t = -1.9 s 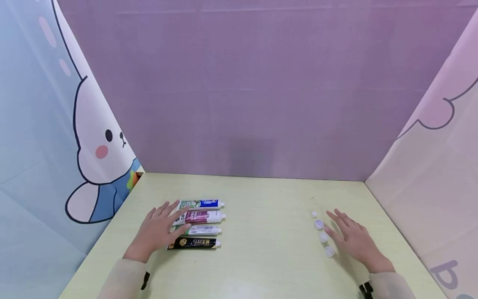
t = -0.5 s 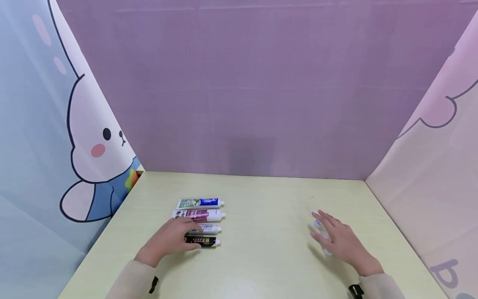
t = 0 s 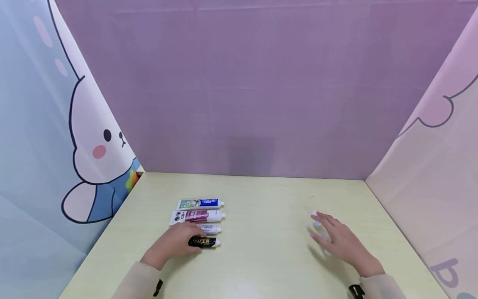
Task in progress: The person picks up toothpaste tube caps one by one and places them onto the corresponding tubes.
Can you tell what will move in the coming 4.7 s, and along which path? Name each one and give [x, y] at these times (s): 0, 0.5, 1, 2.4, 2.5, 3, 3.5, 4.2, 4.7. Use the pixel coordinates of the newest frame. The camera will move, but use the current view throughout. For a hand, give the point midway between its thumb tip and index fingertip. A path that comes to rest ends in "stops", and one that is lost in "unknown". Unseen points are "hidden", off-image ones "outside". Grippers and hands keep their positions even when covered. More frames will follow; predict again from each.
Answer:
black toothpaste tube: [196, 242] [195, 242] [194, 243] [221, 231] [223, 231] [235, 228] [237, 228] [241, 228] [242, 228]
left hand: [202, 245] [202, 245] [202, 246] [228, 233] [232, 232] [244, 230] [246, 231] [251, 231] [251, 231]
right hand: [311, 225] [311, 230] [315, 235] [323, 241] [323, 242] [322, 247] [323, 253] [326, 253] [320, 248]

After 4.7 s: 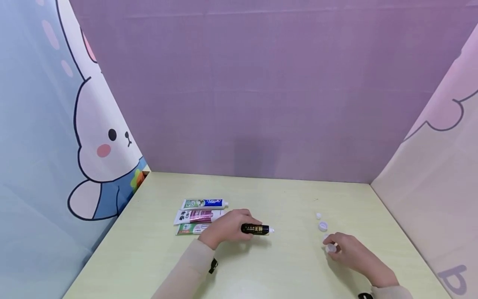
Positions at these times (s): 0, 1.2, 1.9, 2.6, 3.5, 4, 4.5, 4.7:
white toothpaste cap: [331, 248] [306, 236] [291, 231] [282, 232] [274, 229] stops
right hand: [326, 251] [303, 238] [289, 235] [279, 235] [273, 233] [271, 231] [273, 227] [273, 225]

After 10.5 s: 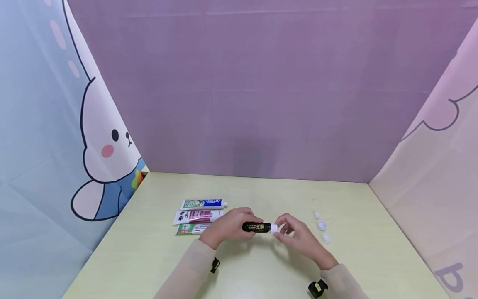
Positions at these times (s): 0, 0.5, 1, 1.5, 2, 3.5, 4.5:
black toothpaste tube: [248, 227] [248, 227] [248, 227] [249, 227] [249, 226] [259, 227] [262, 232]
white toothpaste cap: [274, 228] [274, 227] [275, 227] [275, 227] [274, 226] [285, 227] [289, 233]
left hand: [257, 229] [258, 229] [258, 228] [259, 229] [259, 228] [245, 228] [246, 233]
right hand: [274, 232] [275, 230] [273, 230] [273, 231] [274, 230] [281, 227] [285, 237]

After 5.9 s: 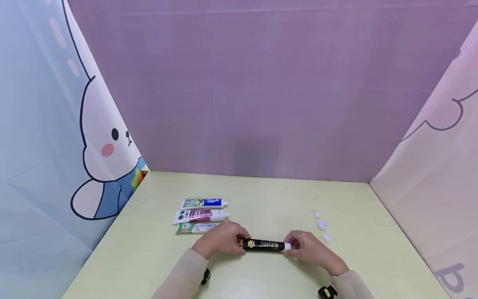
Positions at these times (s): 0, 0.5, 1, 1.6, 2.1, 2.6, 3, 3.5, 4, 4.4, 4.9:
green and white toothpaste tube: [200, 228] [200, 228] [200, 228] [200, 228] [200, 228] [203, 223] [204, 223] [203, 225] [202, 223] [204, 220] [208, 217]
left hand: [246, 247] [246, 248] [246, 247] [234, 235] [217, 228] [209, 230] [208, 231] [207, 231] [208, 229] [211, 225] [215, 223]
right hand: [284, 251] [284, 251] [284, 250] [286, 245] [290, 240] [293, 237] [294, 237] [298, 236] [303, 233] [306, 233] [313, 232]

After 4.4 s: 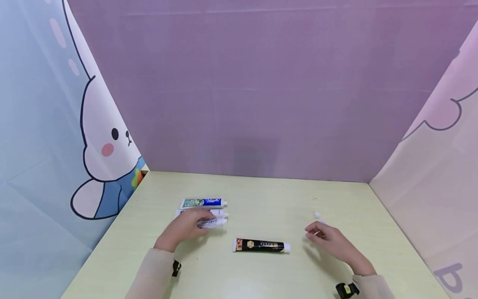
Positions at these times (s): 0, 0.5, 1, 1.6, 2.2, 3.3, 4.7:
green and white toothpaste tube: [203, 223] [207, 221] [213, 223] [227, 223] [234, 222] [245, 224] [248, 221]
white toothpaste cap: [327, 238] [327, 238] [327, 238] [327, 238] [327, 238] [328, 239] [310, 232]
left hand: [211, 225] [214, 224] [222, 224] [235, 226] [243, 225] [253, 225] [254, 224]
right hand: [306, 234] [312, 233] [322, 234] [323, 237] [324, 240] [323, 240] [307, 233]

